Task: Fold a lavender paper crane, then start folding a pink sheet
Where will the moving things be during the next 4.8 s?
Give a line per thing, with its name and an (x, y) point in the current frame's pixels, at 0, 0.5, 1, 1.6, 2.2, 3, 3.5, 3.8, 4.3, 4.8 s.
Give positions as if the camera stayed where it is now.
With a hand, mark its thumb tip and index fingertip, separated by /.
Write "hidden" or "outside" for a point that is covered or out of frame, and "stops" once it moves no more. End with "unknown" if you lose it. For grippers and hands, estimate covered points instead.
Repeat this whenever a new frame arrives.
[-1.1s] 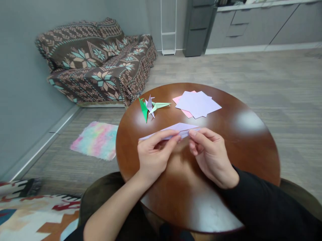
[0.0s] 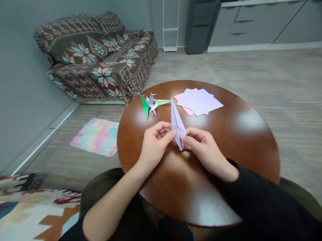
partly folded lavender paper crane: (177, 125) (174, 124) (169, 121) (172, 124) (170, 123) (173, 125) (167, 123) (185, 145) (183, 146) (185, 154)
left hand: (179, 132)/(174, 131) (184, 131)/(178, 140) (181, 129)/(177, 135) (189, 138)/(182, 142) (185, 133)/(179, 139) (187, 137)/(181, 139) (177, 131)/(174, 136) (186, 154)/(181, 155) (181, 138)/(176, 136) (182, 138)/(176, 142)
right hand: (178, 137)/(179, 142) (177, 139)/(179, 146) (182, 135)/(183, 140) (181, 146)/(182, 148) (180, 144)/(183, 144) (180, 140)/(181, 144) (185, 140)/(186, 140) (188, 132)/(193, 127) (181, 138)/(182, 139) (178, 142)/(180, 146)

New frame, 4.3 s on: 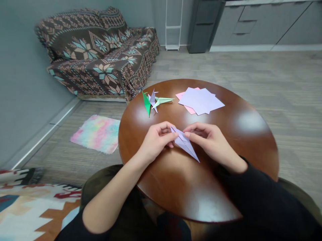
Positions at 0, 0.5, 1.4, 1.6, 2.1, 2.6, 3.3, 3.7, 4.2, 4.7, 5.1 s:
partly folded lavender paper crane: (185, 143) (186, 151) (183, 145) (183, 144) (182, 141) (177, 137) (171, 153) (177, 138) (181, 140) (175, 131) (175, 142)
left hand: (182, 135)/(177, 134) (183, 136)/(178, 140) (182, 132)/(177, 141) (182, 132)/(177, 140) (184, 136)/(181, 139) (178, 129)/(174, 134) (184, 140)/(183, 144) (175, 128)/(183, 132) (179, 139)/(178, 139) (179, 129)/(177, 128) (182, 135)/(180, 121)
right hand: (182, 136)/(184, 137) (180, 139)/(181, 144) (182, 139)/(183, 143) (181, 139)/(183, 141) (181, 137)/(183, 140) (186, 140)/(185, 142) (183, 140)/(180, 141) (186, 134)/(185, 137) (183, 140)/(183, 141) (186, 129)/(185, 133) (177, 148)/(179, 146)

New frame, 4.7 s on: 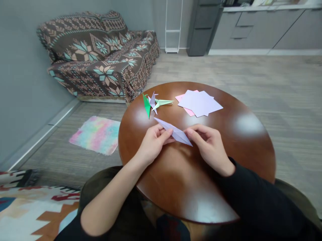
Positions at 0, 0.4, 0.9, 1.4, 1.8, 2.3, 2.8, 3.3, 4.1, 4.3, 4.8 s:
partly folded lavender paper crane: (175, 133) (175, 144) (180, 133) (187, 127) (188, 128) (188, 128) (188, 128) (167, 126) (176, 145) (175, 145) (176, 150)
left hand: (179, 131)/(177, 130) (182, 136)/(179, 123) (181, 137)/(182, 133) (181, 136)/(178, 134) (182, 136)/(180, 136) (185, 135)/(178, 137) (183, 133)/(169, 132) (161, 123)/(157, 124) (184, 137)/(179, 136) (184, 139)/(178, 138) (186, 143)/(183, 143)
right hand: (185, 131)/(184, 135) (177, 149)/(179, 148) (179, 140)/(182, 140) (186, 135)/(187, 135) (186, 134)/(185, 136) (185, 133)/(188, 137) (183, 133)/(187, 136) (201, 122)/(192, 123) (180, 135)/(189, 132) (181, 133)/(183, 134) (185, 134)/(185, 140)

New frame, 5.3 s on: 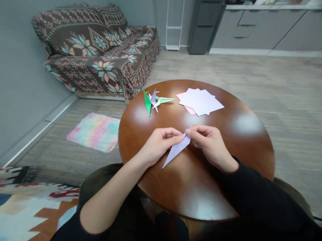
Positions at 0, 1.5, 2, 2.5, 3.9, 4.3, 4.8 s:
partly folded lavender paper crane: (177, 147) (178, 140) (175, 128) (173, 132) (168, 128) (167, 127) (169, 129)
left hand: (187, 138)/(184, 140) (182, 141)/(180, 144) (179, 127)/(178, 126) (181, 131)/(177, 138) (181, 131)/(179, 137) (181, 129)/(177, 134) (184, 132)/(180, 137)
right hand: (185, 130)/(189, 140) (183, 136)/(185, 139) (183, 130)/(183, 136) (181, 136)/(181, 140) (179, 137)/(181, 143) (181, 137)/(182, 142) (180, 137)/(183, 141)

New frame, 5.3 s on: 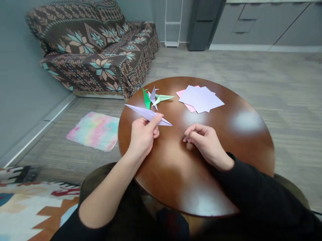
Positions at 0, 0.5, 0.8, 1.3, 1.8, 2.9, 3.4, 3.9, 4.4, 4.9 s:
partly folded lavender paper crane: (149, 115) (162, 120) (162, 122) (163, 123) (164, 123) (189, 120) (190, 120) (190, 121) (194, 120) (196, 121)
left hand: (167, 116)/(162, 119) (178, 123)/(175, 124) (183, 130)/(178, 127) (183, 131)/(178, 129) (185, 132)/(179, 129) (182, 131)/(178, 127) (185, 131)/(182, 129) (185, 129)/(173, 128) (186, 130)/(172, 127) (188, 130)/(182, 133)
right hand: (186, 135)/(186, 136) (181, 131)/(182, 137) (181, 132)/(182, 136) (182, 130)/(182, 135) (181, 134)/(183, 137) (188, 125)/(192, 124) (188, 126)/(191, 128) (189, 126)/(207, 124) (184, 128)/(187, 131) (185, 127)/(188, 132)

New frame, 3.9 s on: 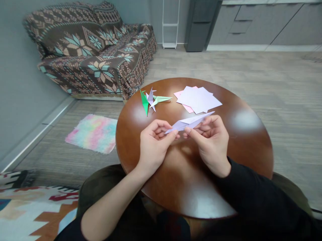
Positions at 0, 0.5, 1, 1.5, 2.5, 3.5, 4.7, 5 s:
partly folded lavender paper crane: (187, 123) (191, 122) (193, 123) (193, 124) (191, 122) (186, 123) (184, 138) (180, 140)
left hand: (182, 131)/(171, 130) (184, 132)/(170, 129) (185, 132)/(179, 135) (184, 132)/(178, 137) (184, 136)/(178, 132) (186, 137)/(177, 131) (183, 145)/(175, 148) (178, 137)/(172, 140)
right hand: (186, 128)/(204, 126) (181, 130)/(184, 133) (182, 130)/(185, 134) (182, 129)/(187, 137) (181, 129)/(187, 139) (182, 130)/(187, 138) (209, 111)/(209, 111) (180, 142)/(180, 146)

